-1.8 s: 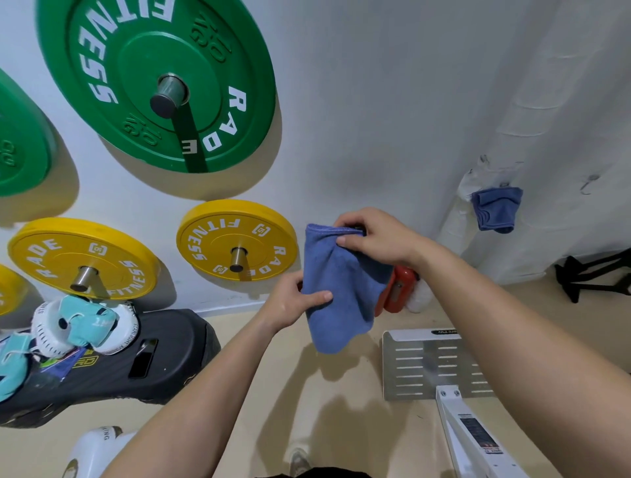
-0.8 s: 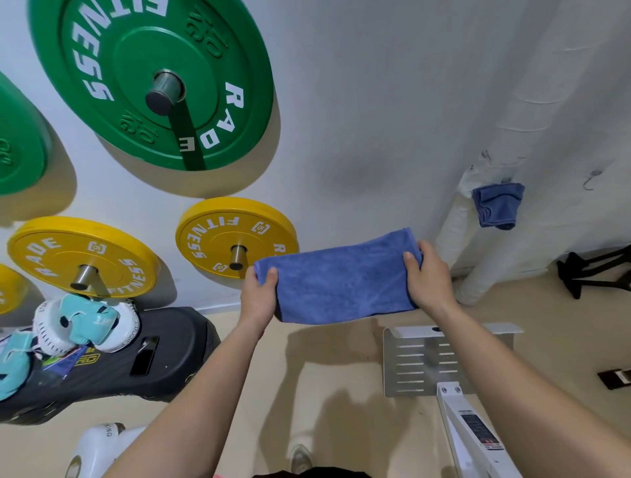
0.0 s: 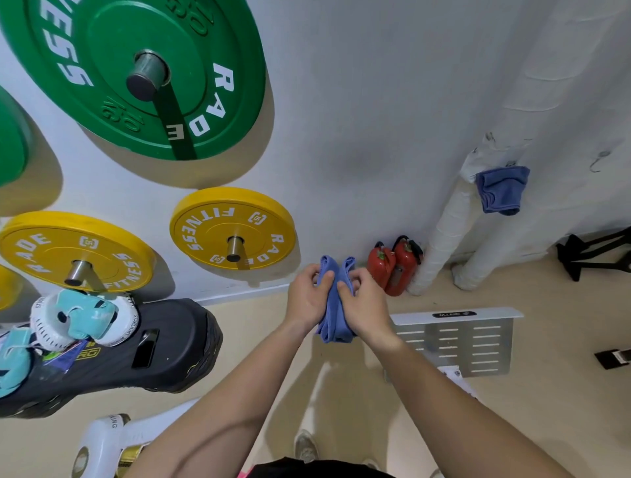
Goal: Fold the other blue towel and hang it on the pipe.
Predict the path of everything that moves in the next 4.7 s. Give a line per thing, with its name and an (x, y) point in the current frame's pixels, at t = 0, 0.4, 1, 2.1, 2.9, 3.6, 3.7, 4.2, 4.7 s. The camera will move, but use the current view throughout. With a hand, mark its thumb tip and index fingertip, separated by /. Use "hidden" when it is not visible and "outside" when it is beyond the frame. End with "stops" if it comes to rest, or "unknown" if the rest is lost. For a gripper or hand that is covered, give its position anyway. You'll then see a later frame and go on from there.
blue towel: (335, 301) (319, 289) (345, 272) outside (591, 177) (598, 174) (598, 178) (607, 168) (603, 169)
left hand: (329, 272)/(330, 278) (326, 268)/(322, 270) (327, 239)/(325, 247) (600, 169)/(589, 173) (564, 177)/(560, 177) (580, 159)/(570, 166) (578, 163)/(568, 172) (601, 168)/(596, 168) (593, 171)/(585, 169)
right hand: (341, 281)/(343, 282) (331, 304)/(316, 296) (357, 273)/(364, 263) outside (605, 174)/(604, 173) (608, 161)/(604, 171) (603, 166)/(600, 177) (604, 181)/(608, 163) (599, 179)/(602, 169)

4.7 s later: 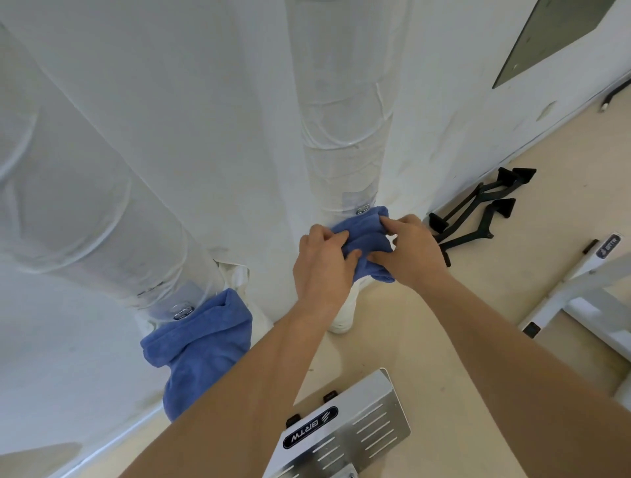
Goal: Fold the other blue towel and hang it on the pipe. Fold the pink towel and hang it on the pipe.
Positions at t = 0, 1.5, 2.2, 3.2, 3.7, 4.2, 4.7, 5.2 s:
blue towel: (365, 242) (349, 295) hidden hidden hidden hidden hidden hidden
left hand: (355, 245)/(348, 238) (148, 410)/(159, 386) outside unknown
right hand: (372, 250)/(375, 226) (236, 384)/(257, 334) outside unknown

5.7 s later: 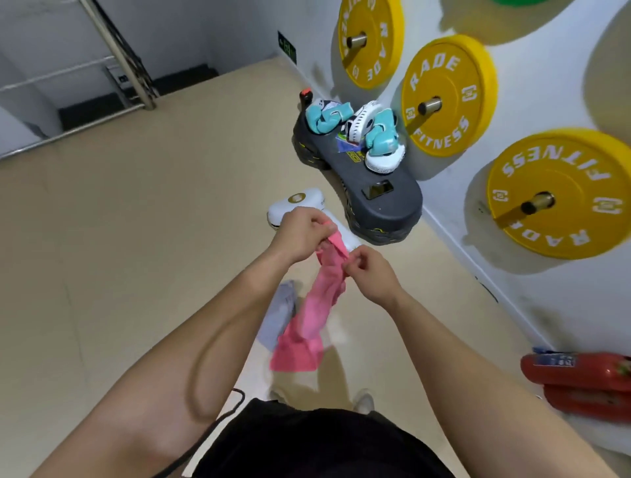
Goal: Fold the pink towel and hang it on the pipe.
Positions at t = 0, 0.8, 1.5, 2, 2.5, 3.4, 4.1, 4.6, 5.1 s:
pink towel: (323, 291) (454, 317) (507, 326) (497, 313) (512, 330) (506, 336) (514, 356) (515, 326) (526, 363)
left hand: (332, 230)/(332, 236) (444, 284)/(445, 280) (504, 274)/(483, 271) (488, 255)/(470, 252) (509, 294)/(509, 284) (486, 269)/(476, 269) (519, 313)/(516, 315) (512, 294)/(520, 293) (534, 317)/(550, 305)
right hand: (348, 267)/(350, 269) (457, 280)/(453, 279) (525, 303)/(539, 318) (540, 334)/(548, 335) (541, 330)/(535, 332) (547, 350)/(553, 359) (554, 327)/(558, 335) (586, 324)/(587, 334) (544, 323)/(536, 316)

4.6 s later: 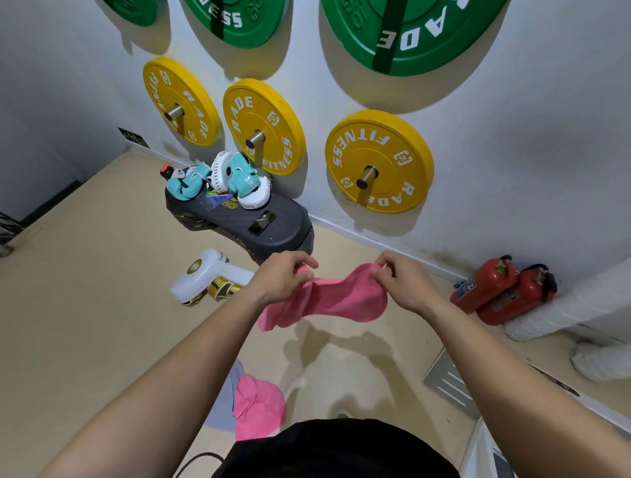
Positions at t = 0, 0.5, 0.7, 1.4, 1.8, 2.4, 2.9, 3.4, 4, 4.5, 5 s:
pink towel: (333, 298) (346, 325) (330, 323) (337, 316) (338, 324) (340, 323) (343, 320) (352, 285) (355, 276) (370, 272) (338, 275)
left hand: (312, 274)/(318, 270) (328, 286)/(334, 269) (320, 285)/(323, 271) (324, 280)/(325, 275) (331, 286)/(333, 282) (331, 277)/(332, 276) (340, 276)/(333, 280) (322, 301)/(323, 288) (310, 283)/(309, 286) (303, 287)/(311, 281) (257, 238)/(256, 247)
right hand: (371, 268)/(376, 275) (339, 285)/(332, 283) (345, 281)/(345, 286) (341, 275)/(341, 261) (344, 288)/(342, 269) (341, 283)/(336, 262) (338, 285)/(337, 282) (364, 227)/(359, 226) (384, 211)/(380, 212) (409, 211)/(407, 212) (409, 244)/(407, 245)

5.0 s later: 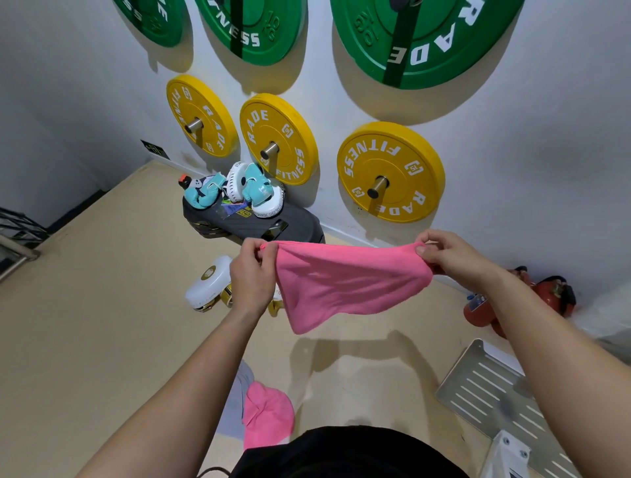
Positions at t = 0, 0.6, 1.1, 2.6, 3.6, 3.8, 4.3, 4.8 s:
pink towel: (347, 279) (357, 304) (352, 309) (352, 253) (352, 233) (352, 239) (354, 260) (351, 267)
left hand: (270, 242)/(269, 251) (356, 279)/(351, 282) (345, 289)/(359, 281) (345, 270)/(338, 262) (284, 227)/(276, 232) (288, 231)/(276, 241) (291, 227)/(295, 241) (349, 232)/(353, 234)
right hand: (417, 250)/(416, 252) (361, 278)/(362, 278) (351, 287)/(357, 282) (349, 210)/(344, 213) (423, 195)/(426, 198) (424, 195)/(427, 199) (416, 223)/(415, 229) (359, 247)/(356, 247)

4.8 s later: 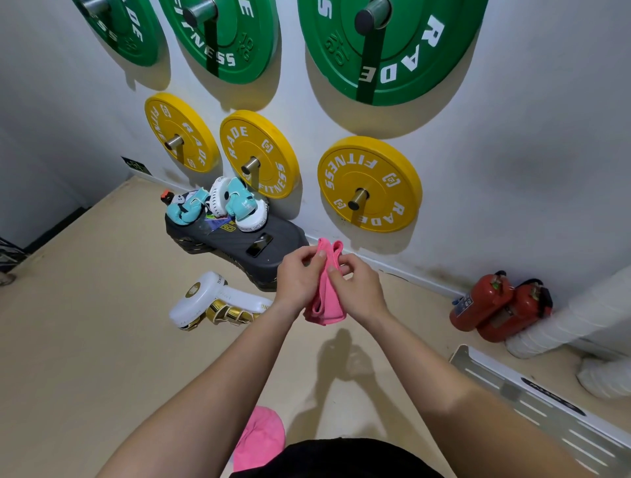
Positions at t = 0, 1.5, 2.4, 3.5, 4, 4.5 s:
pink towel: (326, 286) (419, 241) outside outside outside outside
left hand: (323, 251)/(327, 253) (401, 203)/(390, 211) outside outside outside outside
right hand: (333, 266)/(330, 266) (460, 222)/(460, 237) outside outside unknown

